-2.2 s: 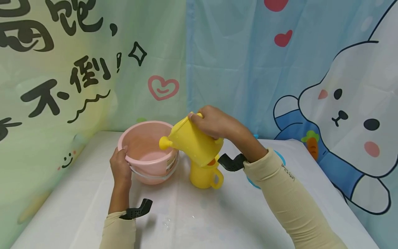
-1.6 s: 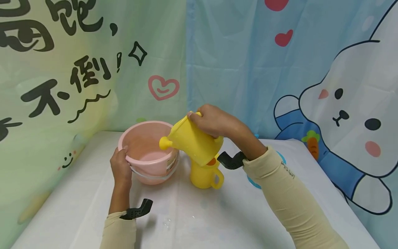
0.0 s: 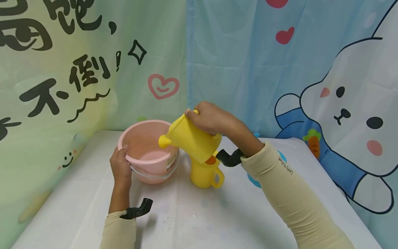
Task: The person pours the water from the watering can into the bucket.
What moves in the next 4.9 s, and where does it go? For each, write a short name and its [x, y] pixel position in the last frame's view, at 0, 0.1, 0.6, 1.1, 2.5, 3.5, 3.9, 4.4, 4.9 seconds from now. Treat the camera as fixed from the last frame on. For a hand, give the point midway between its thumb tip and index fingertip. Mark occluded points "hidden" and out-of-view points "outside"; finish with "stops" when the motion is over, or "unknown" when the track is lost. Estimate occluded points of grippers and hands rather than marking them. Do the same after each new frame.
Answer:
yellow watering can: [194, 138] [194, 138] [195, 138] [194, 138] [195, 140] [198, 141] [201, 144] [201, 148] [201, 150]
right hand: [197, 120] [198, 120] [199, 120] [198, 120] [200, 122] [207, 125] [210, 131] [215, 138] [221, 140]

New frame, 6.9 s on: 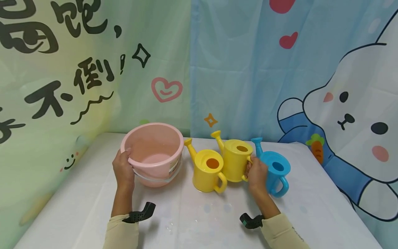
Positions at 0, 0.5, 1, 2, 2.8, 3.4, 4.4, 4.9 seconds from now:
yellow watering can: [236, 160] [235, 165] [236, 168] [237, 170] [239, 174] stops
blue watering can: [274, 172] [274, 172] [274, 172] [274, 172] [274, 172] [274, 173] [276, 179] [287, 173]
right hand: [255, 160] [251, 163] [252, 173] [251, 175] [298, 172] [281, 180] [293, 180] [306, 173]

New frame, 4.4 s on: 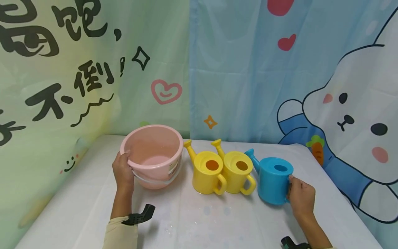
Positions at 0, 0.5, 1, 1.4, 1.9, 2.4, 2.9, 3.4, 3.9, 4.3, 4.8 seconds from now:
blue watering can: [274, 181] [283, 174] [282, 160] [266, 152] [245, 144] [224, 142] [213, 145] [209, 145] [207, 144] stops
right hand: [293, 182] [306, 174] [308, 160] [297, 146] [273, 133] [247, 130] [232, 130] [224, 129] [218, 125] [213, 124] [214, 124]

